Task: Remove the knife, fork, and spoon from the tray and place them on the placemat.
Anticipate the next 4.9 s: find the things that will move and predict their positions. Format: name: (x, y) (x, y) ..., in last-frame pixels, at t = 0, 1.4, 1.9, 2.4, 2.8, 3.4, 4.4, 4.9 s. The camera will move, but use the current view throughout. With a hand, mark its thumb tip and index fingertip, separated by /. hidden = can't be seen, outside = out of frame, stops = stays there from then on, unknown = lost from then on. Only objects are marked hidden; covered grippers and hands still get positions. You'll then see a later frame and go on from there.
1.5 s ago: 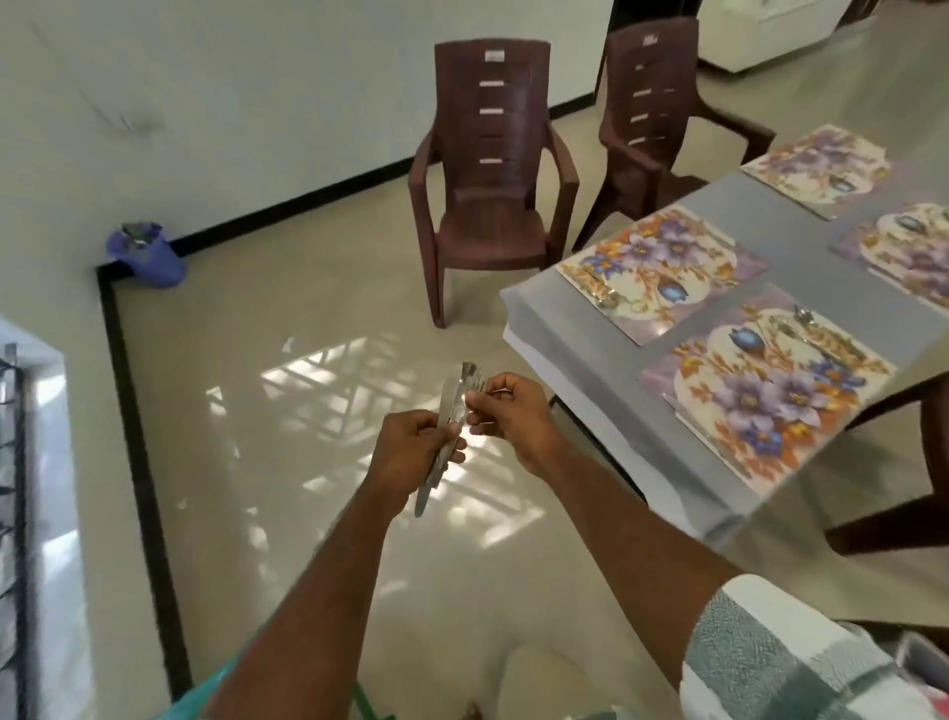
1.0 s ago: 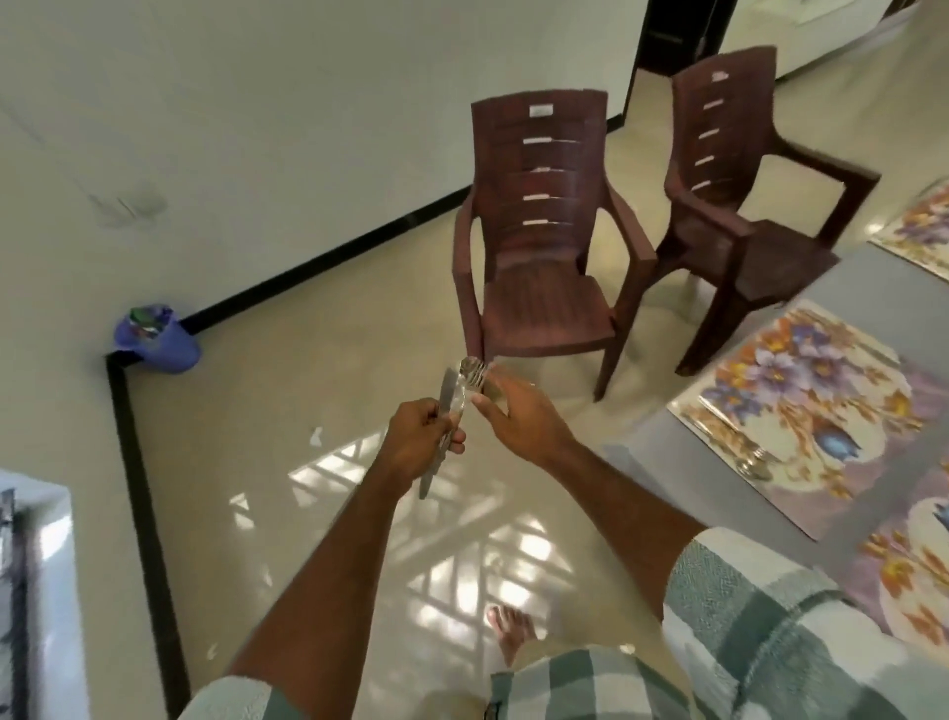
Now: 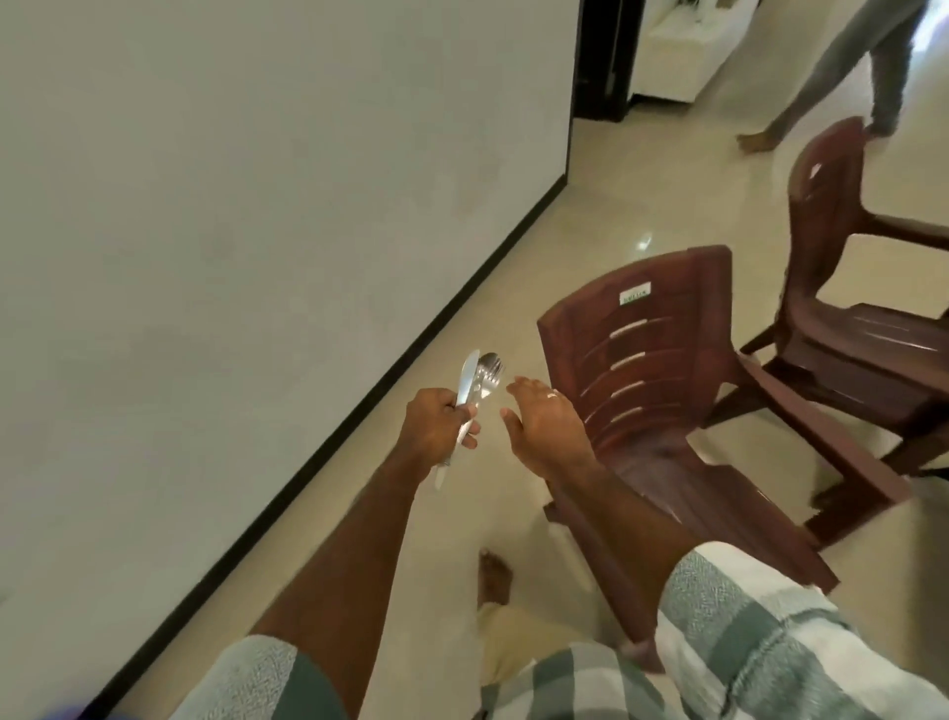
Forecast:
steel table knife: (457, 416) (791, 95) outside outside outside outside outside outside
steel fork: (474, 404) (803, 110) outside outside outside outside outside outside
steel spoon: (472, 399) (809, 99) outside outside outside outside outside outside
left hand: (471, 406)/(474, 414) (803, 95)/(798, 102) outside/(948, 96) outside outside outside outside outside
right hand: (505, 411)/(511, 388) (807, 143)/(833, 142) (946, 129)/outside outside outside outside outside outside

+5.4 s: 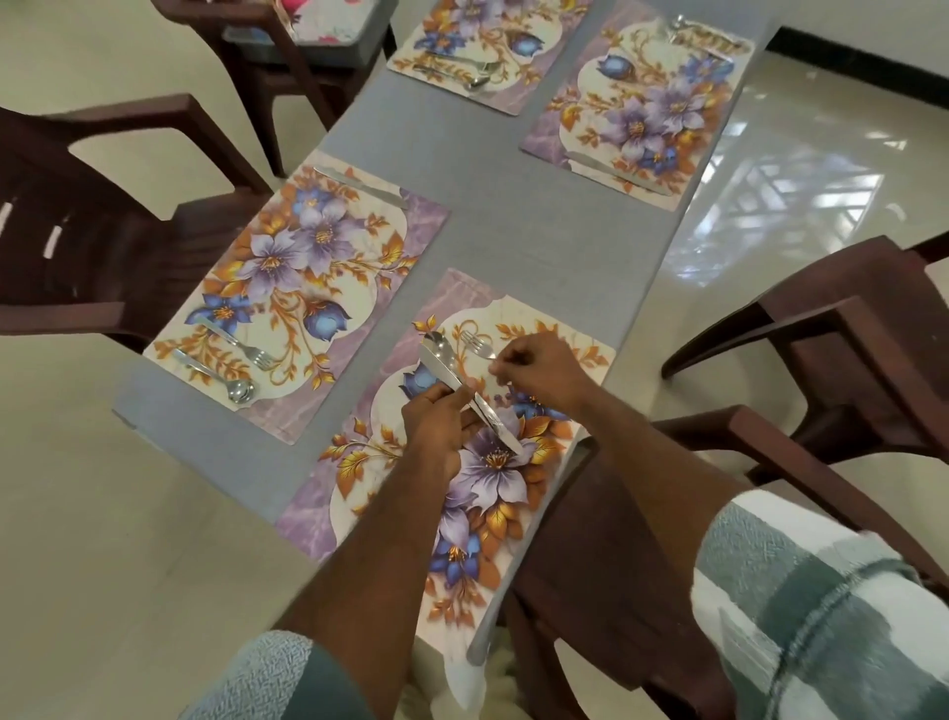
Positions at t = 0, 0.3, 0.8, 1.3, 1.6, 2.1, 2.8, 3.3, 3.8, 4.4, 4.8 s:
steel table knife: (472, 398) (476, 384) (478, 406) (469, 400) (463, 408) (456, 418) (396, 494) (378, 612) (353, 615) stops
steel spoon: (467, 383) (479, 375) (525, 330) (525, 330) (523, 329) (530, 329) (533, 336) stops
left hand: (478, 387)/(475, 388) (484, 373)/(481, 373) (472, 381)/(473, 390) (454, 382)/(456, 391) (446, 387)/(448, 394) (439, 400)/(429, 397) (391, 466)/(398, 469) (328, 573)/(327, 563) (331, 578)/(322, 579) (347, 596)/(332, 584) (334, 575)/(326, 587)
right hand: (494, 369)/(497, 372) (489, 396)/(490, 387) (546, 338)/(547, 332) (547, 335)/(546, 333) (548, 334)/(546, 330) (548, 333)/(549, 326) (449, 497)/(442, 496) (428, 576)/(423, 577) (388, 580)/(398, 568) stops

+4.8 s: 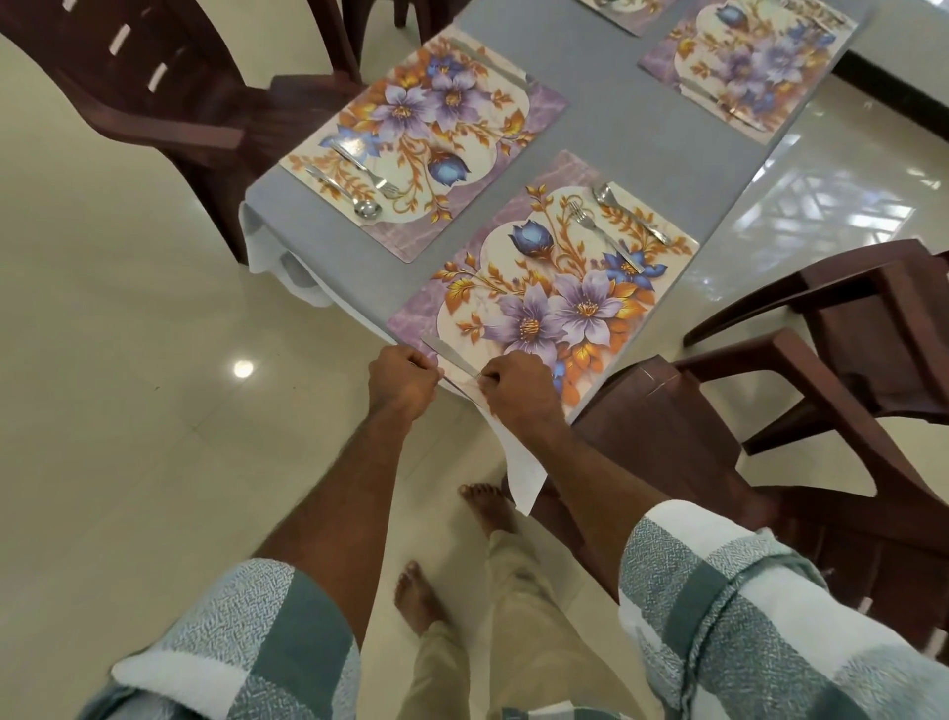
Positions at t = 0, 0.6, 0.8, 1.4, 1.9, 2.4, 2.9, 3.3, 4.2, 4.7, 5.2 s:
steel table knife: (477, 374) (511, 444) (511, 444) hidden hidden hidden hidden hidden hidden hidden hidden
left hand: (440, 367)/(433, 372) (558, 350)/(542, 314) (729, 446)/(707, 366) outside outside outside outside outside outside outside outside
right hand: (487, 374)/(487, 378) (639, 359)/(646, 347) (839, 498)/(865, 459) outside outside outside outside outside outside outside outside

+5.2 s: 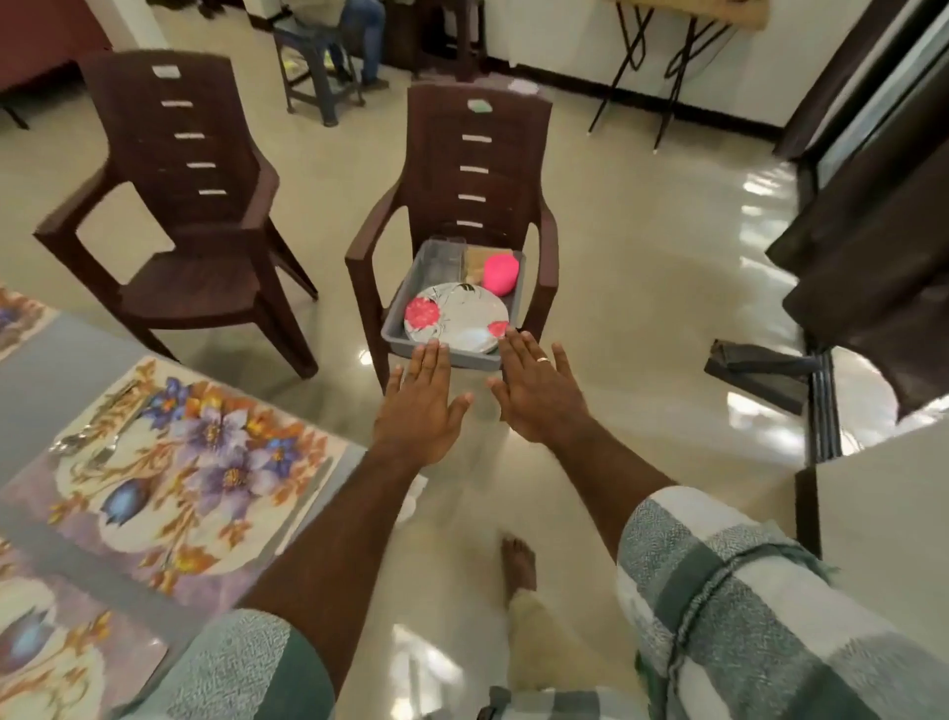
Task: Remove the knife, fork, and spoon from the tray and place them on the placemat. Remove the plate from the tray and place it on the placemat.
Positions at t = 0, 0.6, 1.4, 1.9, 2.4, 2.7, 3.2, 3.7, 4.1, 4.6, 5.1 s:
white plate with pink flowers: (457, 318) (457, 318) (457, 318) (457, 318) (455, 315) (455, 320) (454, 317) (452, 297) (441, 263) (365, 265) (283, 411)
left hand: (468, 388)/(440, 343) (442, 249)/(419, 230) (444, 234)/(427, 223) (437, 280)/(433, 280) (428, 320)/(414, 324) (425, 323)/(417, 329) (412, 321)/(408, 326) (404, 303)/(401, 302) (388, 275)/(386, 274) (304, 306)/(299, 302) (237, 516)/(221, 515)
right hand: (493, 375)/(505, 334) (453, 252)/(457, 233) (452, 234)/(455, 225) (482, 292)/(479, 289) (495, 307)/(501, 297) (490, 310)/(502, 302) (495, 308)/(499, 301) (498, 286)/(497, 281) (487, 245)/(483, 241) (394, 228)/(389, 226) (282, 326)/(271, 326)

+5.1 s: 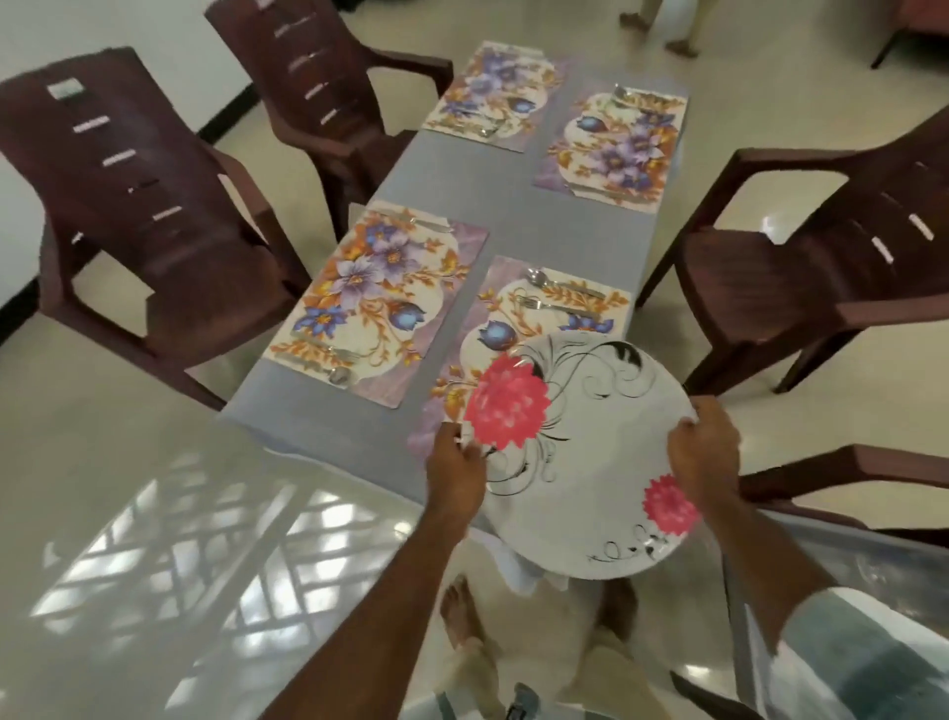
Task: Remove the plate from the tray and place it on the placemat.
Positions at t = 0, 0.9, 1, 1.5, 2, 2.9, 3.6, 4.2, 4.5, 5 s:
white plate with pink flowers: (581, 454) (401, 446) (402, 445) (405, 444) (403, 443) (509, 403) (546, 400) (522, 398) stops
white plate with red roses: hidden hidden hidden hidden hidden (392, 444) (309, 452) (313, 471) (289, 492) (262, 513)
left hand: (470, 443)/(471, 428) (310, 458)/(307, 453) (315, 450)/(309, 450) (320, 446)/(314, 450) (302, 444)/(315, 449) (332, 445)/(328, 459) (233, 467)/(237, 474) (234, 490)/(238, 498) (210, 525)/(214, 540) (173, 557)/(182, 562)
right hand: (689, 426)/(688, 411) (479, 405)/(484, 390) (481, 403)/(486, 390) (477, 395)/(486, 389) (484, 387)/(488, 384) (591, 387)/(594, 384) (629, 415)/(633, 412) (600, 406)/(605, 407) (594, 413)/(602, 410) (409, 413)/(409, 412)

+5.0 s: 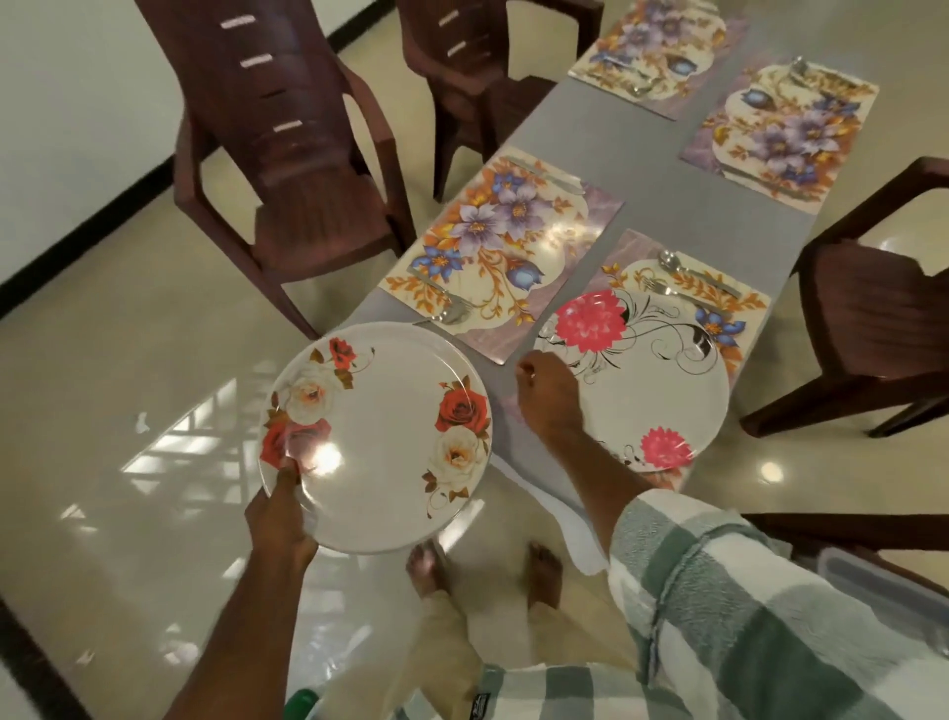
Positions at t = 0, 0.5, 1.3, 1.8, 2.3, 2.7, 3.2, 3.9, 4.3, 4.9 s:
second steel spoon: (433, 318) (401, 315) (420, 295) (425, 300) (430, 305) (433, 308) (433, 308) (433, 308) (433, 308) hidden
white plate with red roses: (375, 436) (286, 380) (322, 270) (353, 233) (410, 211) (492, 233) (507, 253) (506, 241) (506, 241) hidden
white plate with red roses: hidden hidden hidden hidden (372, 182) (390, 159) (367, 128) (358, 141) (194, 96) (11, 23)
left hand: (299, 457)/(302, 463) (192, 383)/(198, 388) (244, 230)/(248, 244) (294, 172)/(297, 191) (354, 114)/(359, 146) (365, 103)/(363, 129) (332, 69)/(336, 100) (318, 88)/(326, 112) (144, 56)/(159, 78) outside
right hand: (524, 372)/(523, 371) (439, 326)/(437, 326) (431, 307)/(439, 307) (394, 240)/(404, 247) (462, 236)/(464, 244) (525, 254)/(522, 262) (541, 271)/(536, 281) (470, 177)/(478, 182) (260, 90)/(274, 93) (67, 5)/outside

